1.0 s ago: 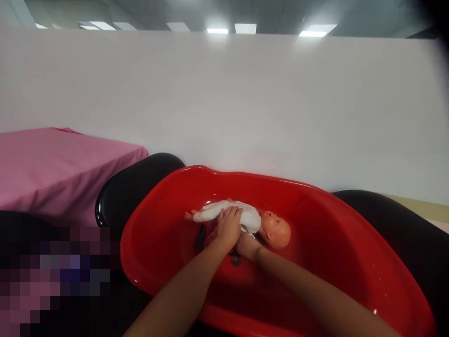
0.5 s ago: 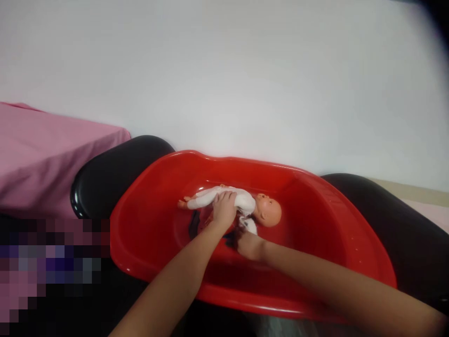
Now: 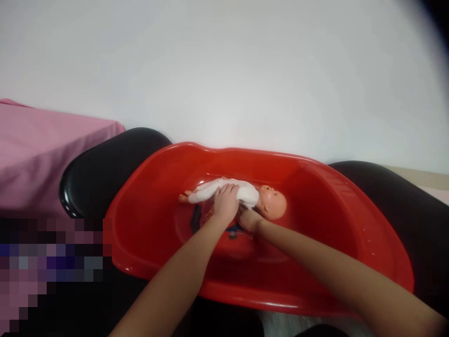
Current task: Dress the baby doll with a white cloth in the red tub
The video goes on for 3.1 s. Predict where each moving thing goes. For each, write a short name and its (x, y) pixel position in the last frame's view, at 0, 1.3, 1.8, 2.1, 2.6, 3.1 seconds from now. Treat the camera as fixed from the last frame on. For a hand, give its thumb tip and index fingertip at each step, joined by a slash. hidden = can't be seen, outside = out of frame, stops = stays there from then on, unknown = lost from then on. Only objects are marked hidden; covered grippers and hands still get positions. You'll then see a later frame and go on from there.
small white cloth: (243, 209) hidden (263, 198) (230, 210) (257, 210) (269, 208)
left hand: (238, 198)/(241, 187) (237, 197)/(239, 187) (235, 183)/(238, 180) (232, 184)/(235, 180) (233, 188)/(236, 184) (233, 191)/(235, 187)

